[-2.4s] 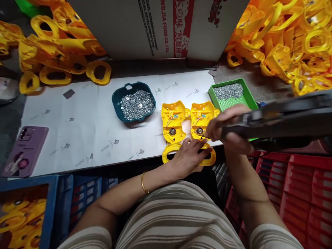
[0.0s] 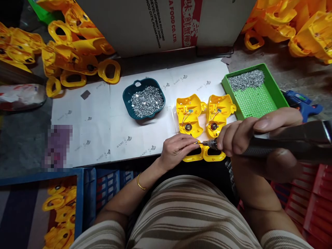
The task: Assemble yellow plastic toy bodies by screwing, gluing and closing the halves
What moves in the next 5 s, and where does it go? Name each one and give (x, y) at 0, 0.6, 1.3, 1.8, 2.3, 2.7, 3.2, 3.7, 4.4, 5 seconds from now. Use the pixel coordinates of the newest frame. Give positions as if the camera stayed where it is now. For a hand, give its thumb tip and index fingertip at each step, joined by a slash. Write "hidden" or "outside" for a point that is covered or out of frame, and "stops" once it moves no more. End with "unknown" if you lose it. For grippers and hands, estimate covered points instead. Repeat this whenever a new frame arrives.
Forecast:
grey electric screwdriver: (278, 144) (268, 138) (256, 109) (255, 115) (254, 121) (253, 126) (257, 131) (260, 141) stops
left hand: (198, 146)/(199, 143) (198, 147)/(201, 146) (199, 158)/(196, 140) (198, 160)/(196, 142) (196, 157)/(196, 146) (157, 104)/(156, 98) (164, 109)/(165, 108) (192, 143)/(193, 141) (195, 146)/(201, 143) (196, 147)/(201, 146)
right hand: (276, 152)/(264, 131) (255, 147)/(246, 128) (213, 122)/(212, 108) unknown

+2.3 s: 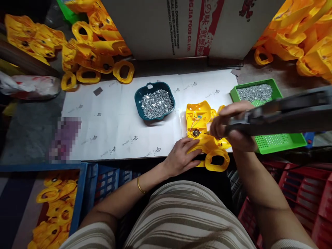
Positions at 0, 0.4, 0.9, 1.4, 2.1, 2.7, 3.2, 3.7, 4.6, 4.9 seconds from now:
grey electric screwdriver: (270, 135) (269, 140) (274, 145) (281, 156) (281, 156) (279, 154) (277, 155) (274, 153) (255, 125) (257, 127)
left hand: (202, 164)/(202, 153) (167, 108)/(166, 101) (176, 114)/(176, 112) (200, 150)/(201, 147) (203, 153)/(208, 150) (203, 154)/(208, 153) (203, 154)/(204, 157) (203, 154)/(205, 157) (203, 146)/(188, 124) (202, 146)/(187, 124)

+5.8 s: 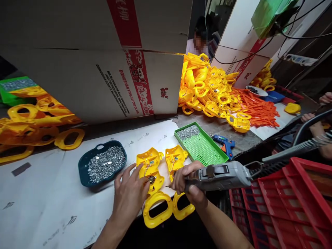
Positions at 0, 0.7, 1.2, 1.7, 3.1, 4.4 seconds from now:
grey electric screwdriver: (215, 177) (232, 196) (226, 190) (218, 192) (219, 194) (187, 199)
left hand: (147, 179)/(148, 181) (160, 197)/(162, 196) (161, 203)/(166, 195) (164, 214)/(170, 207) (166, 216)/(169, 222) (168, 213)/(171, 210)
right hand: (190, 191)/(187, 176) (213, 216)/(202, 194) (209, 207)/(200, 190) (197, 217)/(189, 195) (196, 217)/(187, 196) (192, 206)/(184, 192)

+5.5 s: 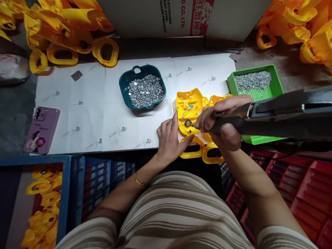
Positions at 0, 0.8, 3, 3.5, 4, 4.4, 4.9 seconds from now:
blue hot glue gun: (309, 117) (309, 117) (309, 117) (309, 117) (309, 117) (308, 111) (308, 141)
yellow toy half shell with loop handle: (189, 122) (189, 120) hidden hidden (180, 102) stops
yellow toy half shell with loop handle: (214, 131) (214, 131) hidden hidden (200, 127) (199, 127) (197, 128)

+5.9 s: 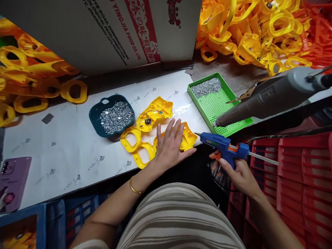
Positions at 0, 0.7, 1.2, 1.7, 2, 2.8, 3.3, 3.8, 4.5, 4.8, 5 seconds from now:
blue hot glue gun: (226, 147) (222, 146) (222, 145) (222, 145) (222, 145) (221, 145) (230, 141) (213, 127) (206, 122) stops
yellow toy half shell with loop handle: (148, 122) (148, 122) (148, 122) (148, 122) (148, 122) (148, 122) (152, 118) (158, 124) stops
left hand: (195, 148)/(185, 125) (195, 149)/(185, 125) (195, 149)/(186, 126) (195, 149)/(187, 125) (195, 150)/(187, 125) (195, 150)/(186, 123) (177, 125)/(166, 105) (183, 127)/(176, 101) stops
right hand: (219, 160)/(213, 157) (217, 159)/(213, 165) (217, 160)/(216, 162) (217, 159)/(217, 160) (217, 158)/(221, 165) (217, 158)/(233, 170) (223, 154)/(214, 154) (205, 140)/(205, 146) (199, 132)/(198, 135) (198, 132)/(199, 140) (199, 131)/(202, 143)

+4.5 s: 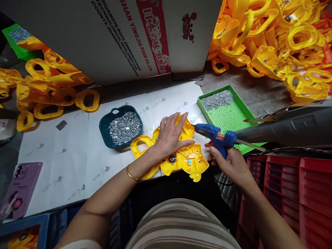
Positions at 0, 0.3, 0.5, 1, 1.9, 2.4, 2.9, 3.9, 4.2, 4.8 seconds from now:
blue hot glue gun: (217, 137) (217, 137) (217, 136) (218, 135) outside (307, 164) (274, 137) stops
left hand: (192, 141)/(187, 115) (193, 141)/(187, 115) (193, 142)/(187, 115) (193, 142)/(188, 115) (193, 140)/(187, 114) (179, 165)/(171, 142) (179, 171)/(169, 152) (181, 168)/(177, 154) (202, 165)/(202, 163) (199, 162)/(198, 162)
right hand: (210, 149)/(208, 151) (209, 149)/(209, 156) (210, 148)/(212, 160) (211, 147)/(216, 160) (314, 201)/(298, 176) unknown

